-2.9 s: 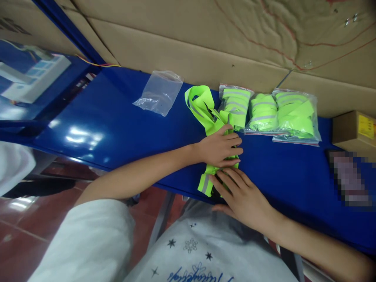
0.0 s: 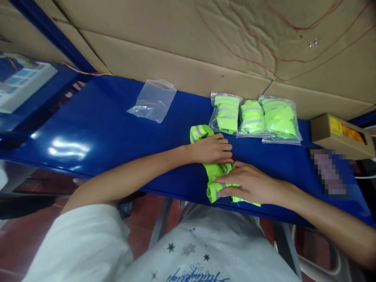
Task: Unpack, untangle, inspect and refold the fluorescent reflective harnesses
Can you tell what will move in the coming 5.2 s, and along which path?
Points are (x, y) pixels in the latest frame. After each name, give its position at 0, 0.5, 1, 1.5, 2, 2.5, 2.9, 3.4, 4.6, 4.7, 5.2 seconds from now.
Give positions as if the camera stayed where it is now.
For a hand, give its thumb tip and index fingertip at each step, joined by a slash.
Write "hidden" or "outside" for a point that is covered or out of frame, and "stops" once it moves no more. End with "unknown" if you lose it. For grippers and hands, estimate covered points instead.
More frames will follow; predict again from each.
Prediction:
fluorescent green reflective harness: (216, 167) (213, 163) (214, 160) (213, 162) (218, 174) (214, 175) (212, 170) (214, 168) (220, 160) stops
left hand: (232, 163)/(222, 157) (232, 159)/(223, 154) (233, 158)/(224, 153) (232, 161)/(228, 155) (232, 170)/(234, 166) (227, 164)/(226, 159) (220, 154)/(222, 155) (222, 153)/(222, 153) unknown
right hand: (218, 196)/(215, 189) (220, 195)/(217, 174) (230, 180)/(217, 170) (216, 190)/(216, 180) (221, 191)/(218, 189) (214, 184)/(214, 181) (217, 192)/(214, 179) (213, 193)/(206, 173) (214, 156)/(218, 158) (213, 156)/(220, 158) (213, 154)/(217, 155)

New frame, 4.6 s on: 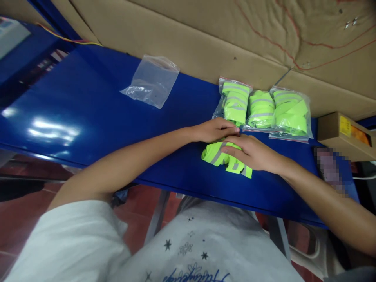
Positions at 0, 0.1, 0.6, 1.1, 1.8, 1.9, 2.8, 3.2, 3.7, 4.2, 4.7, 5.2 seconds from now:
fluorescent green reflective harness: (226, 155) (227, 154) (227, 155) (226, 159) (258, 156) (268, 157) (264, 148) (263, 157) (266, 156) (280, 153) (270, 157) (289, 146)
clear plastic zip bag: (152, 81) (152, 81) (152, 81) (152, 81) (152, 81) (152, 81) (152, 81) (152, 81) (152, 81) (152, 81) (165, 93) (189, 82)
right hand: (222, 150)/(223, 152) (221, 150)/(225, 152) (220, 148)/(222, 149) (226, 163)/(224, 155) (256, 165)/(261, 151) (265, 162)/(271, 151) (267, 159)/(260, 133) (259, 166)/(255, 141) (258, 163)/(262, 157) (274, 154)/(279, 154) (265, 158)/(267, 155) (288, 143)/(286, 141)

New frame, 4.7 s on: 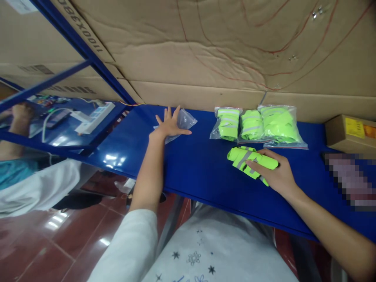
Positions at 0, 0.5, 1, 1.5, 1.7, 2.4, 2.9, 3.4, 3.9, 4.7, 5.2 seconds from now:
fluorescent green reflective harness: (253, 161) (267, 150) (272, 149) (263, 155) (256, 158) (244, 164) (248, 160) (239, 159) (235, 161) (233, 157) (229, 155)
clear plastic zip bag: (177, 124) (190, 115) (230, 143) (230, 145) (228, 148) (222, 158) (223, 152) stops
left hand: (192, 134)/(179, 107) (203, 131)/(195, 97) (233, 163)/(243, 127) (237, 163)/(249, 136) (239, 169)/(252, 140) (249, 182)/(257, 149) (243, 172)/(253, 147) (245, 176)/(248, 148) (246, 186)/(247, 156) (241, 172)/(246, 146) (245, 173)/(247, 148)
right hand: (245, 162)/(253, 161) (262, 148)/(268, 147) (276, 142)/(266, 137) (259, 149)/(258, 143) (250, 157)/(256, 157) (245, 165)/(244, 164) (246, 166)/(249, 156) (238, 163)/(239, 160) (239, 168)/(237, 166) (239, 166)/(238, 163) (239, 165)/(237, 162)

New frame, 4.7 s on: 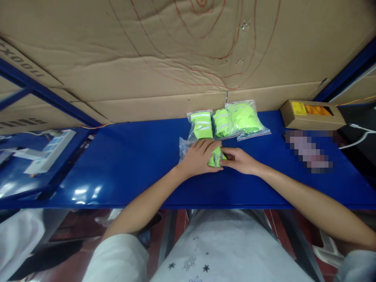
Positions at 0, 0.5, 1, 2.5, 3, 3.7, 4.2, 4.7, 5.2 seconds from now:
fluorescent green reflective harness: (211, 157) (207, 155) (202, 153) (216, 151) (213, 167) (215, 159) (215, 168) (219, 171) (224, 169)
clear plastic zip bag: (201, 154) (201, 154) (201, 154) (216, 154) (213, 171) (217, 160) (218, 166) (222, 171) (225, 169)
left hand: (223, 168)/(221, 143) (226, 168)/(222, 145) (227, 163)/(222, 146) (216, 166)/(219, 166) (213, 192)/(215, 190) (205, 172)/(205, 144) (207, 179)/(204, 163) (207, 185)/(210, 165) (213, 184)/(216, 164)
right hand: (218, 163)/(218, 161) (217, 163)/(216, 160) (218, 159)/(212, 157) (227, 164)/(221, 146) (242, 188)/(232, 189) (244, 152)/(242, 151) (236, 159)/(229, 155) (233, 172)/(230, 167) (232, 166)/(229, 162)

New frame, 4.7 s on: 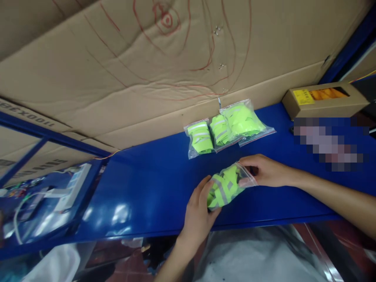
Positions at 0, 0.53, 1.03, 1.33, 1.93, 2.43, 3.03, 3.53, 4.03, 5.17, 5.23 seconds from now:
fluorescent green reflective harness: (224, 186) (229, 183) (238, 187) (236, 184) (239, 159) (231, 172) (218, 171) (213, 167) (213, 172) (220, 171) (221, 172)
clear plastic zip bag: (228, 185) (231, 182) (240, 186) (236, 185) (151, 178) (145, 182) stops
left hand: (215, 201)/(213, 181) (221, 200)/(219, 178) (225, 202)/(227, 180) (222, 200)/(219, 180) (160, 189)/(129, 176) (222, 163)/(225, 154) (206, 162)/(209, 148) (195, 159)/(194, 144) (198, 157)/(198, 145) (211, 157)/(192, 152) (210, 156)/(192, 154)
right hand: (238, 187)/(236, 179) (236, 180)/(234, 174) (250, 196)/(245, 183) (245, 182)/(244, 174) (247, 154)/(252, 154) (245, 177)/(241, 167) (245, 179)/(233, 164) (250, 187)/(237, 180) (229, 169)/(219, 153) (206, 145)/(212, 145) (206, 145)/(211, 145)

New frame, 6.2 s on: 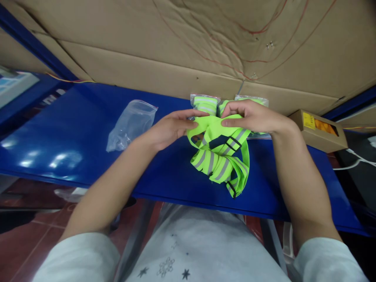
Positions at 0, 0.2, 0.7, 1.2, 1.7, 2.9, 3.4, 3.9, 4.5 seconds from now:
fluorescent green reflective harness: (221, 150) (220, 150) (225, 152) (227, 146) (227, 148) (232, 127) (211, 104) (188, 99) (199, 102)
left hand: (201, 126)/(208, 116) (200, 120)/(206, 112) (220, 139)/(206, 112) (219, 120)/(220, 106) (230, 106)/(243, 89) (208, 97)/(215, 80) unknown
right hand: (219, 126)/(224, 122) (217, 122)/(223, 121) (218, 121)/(228, 119) (230, 113)/(237, 110) (270, 105)/(250, 108) (291, 71)/(284, 91) (275, 93)/(275, 92) (215, 116)/(220, 106) (246, 89)/(247, 99)

